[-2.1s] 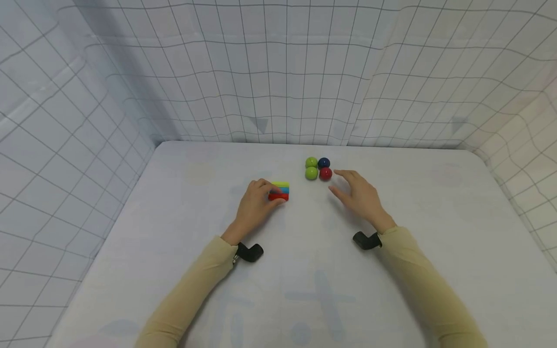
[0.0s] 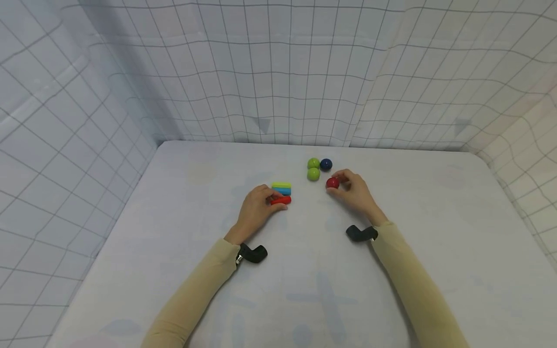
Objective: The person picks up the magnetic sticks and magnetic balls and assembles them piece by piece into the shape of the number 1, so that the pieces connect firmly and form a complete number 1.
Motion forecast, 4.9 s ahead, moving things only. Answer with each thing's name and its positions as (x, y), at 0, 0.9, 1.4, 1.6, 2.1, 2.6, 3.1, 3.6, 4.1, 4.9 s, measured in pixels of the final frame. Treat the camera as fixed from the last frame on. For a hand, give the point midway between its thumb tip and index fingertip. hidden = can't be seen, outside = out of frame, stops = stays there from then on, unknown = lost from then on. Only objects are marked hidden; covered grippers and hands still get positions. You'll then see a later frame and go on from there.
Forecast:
red magnetic stick: (281, 200) (281, 201) (289, 200) (297, 200) (309, 198) (312, 196) stops
left hand: (275, 203) (276, 202) (284, 202) (291, 201) (303, 199) (307, 196) (307, 197) stops

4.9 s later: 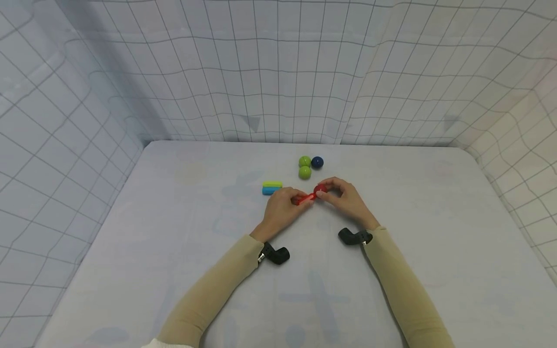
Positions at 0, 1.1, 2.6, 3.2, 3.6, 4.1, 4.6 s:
left hand: (301, 199) (300, 199) (297, 178) (302, 174) (301, 177) stops
right hand: (310, 192) (311, 187) (316, 182) stops

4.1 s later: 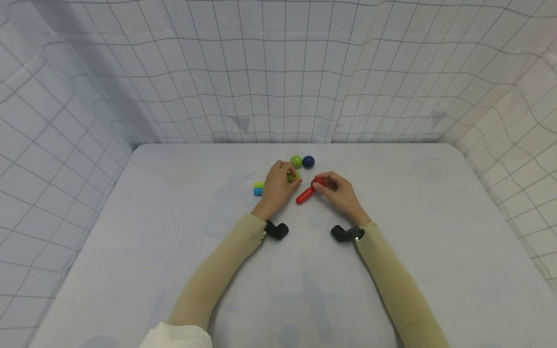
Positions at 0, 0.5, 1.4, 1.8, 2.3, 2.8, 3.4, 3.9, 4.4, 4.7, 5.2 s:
green magnetic ball: (293, 176) (293, 176) (294, 184) (293, 188) (289, 191) (288, 196) (288, 200) (290, 203) stops
left hand: (289, 178) (289, 176) (289, 183) (287, 186) (283, 190) (282, 197) (281, 202) (284, 205) stops

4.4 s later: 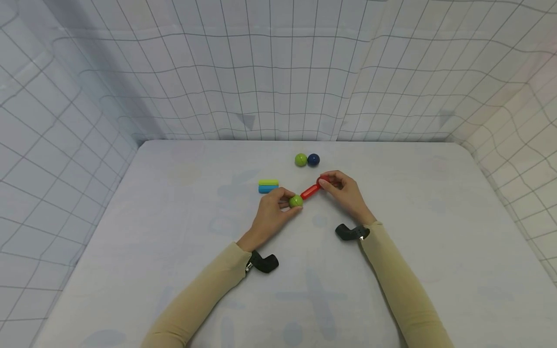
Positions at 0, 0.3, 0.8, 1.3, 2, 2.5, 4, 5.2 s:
green magnetic ball: (296, 201) (296, 202) (297, 202) (301, 205) (302, 206) (302, 205) (305, 206) (309, 204)
right hand: (312, 180) (312, 180) (312, 179) (312, 179) (314, 177) (313, 190) (302, 204) (302, 204)

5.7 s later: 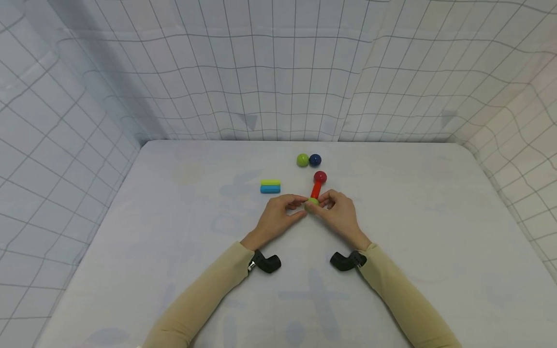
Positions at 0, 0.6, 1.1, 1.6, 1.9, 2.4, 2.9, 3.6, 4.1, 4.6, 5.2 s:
red magnetic stick: (316, 190) (318, 189) (322, 186) (323, 184) (324, 182) (324, 181) (324, 181) (325, 180) (326, 177) stops
red magnetic ball: (320, 177) (322, 175) (325, 175) (327, 173) (327, 171) (327, 169) (327, 170) (327, 168) (328, 165) stops
green magnetic ball: (312, 204) (316, 202) (318, 201) (318, 199) (319, 198) (319, 195) (320, 196) (321, 194) (322, 191) stops
blue magnetic stick: (270, 189) (270, 189) (270, 189) (271, 189) (271, 190) (271, 191) (271, 191) (272, 192) (275, 194) (285, 195) (302, 199)
left hand: (297, 206) (292, 201) (272, 186) (265, 188) (265, 190) (265, 191) (265, 191) (265, 192) (267, 195) (278, 195) (294, 199)
right hand: (304, 204) (308, 201) (311, 197) (308, 195) (309, 194) (311, 192) (313, 193) (315, 191) (316, 188) stops

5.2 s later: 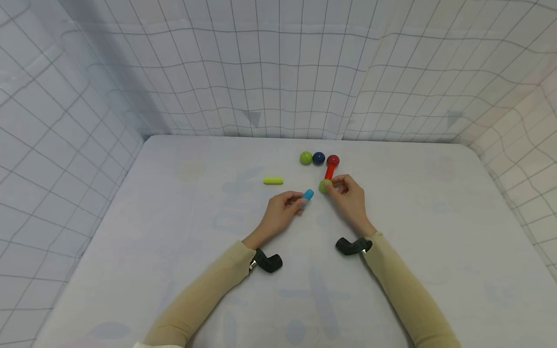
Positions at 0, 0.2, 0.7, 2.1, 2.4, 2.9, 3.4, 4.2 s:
blue magnetic stick: (305, 197) (306, 196) (316, 197) (322, 197) stops
left hand: (297, 198) (298, 198) (308, 200) (314, 198) stops

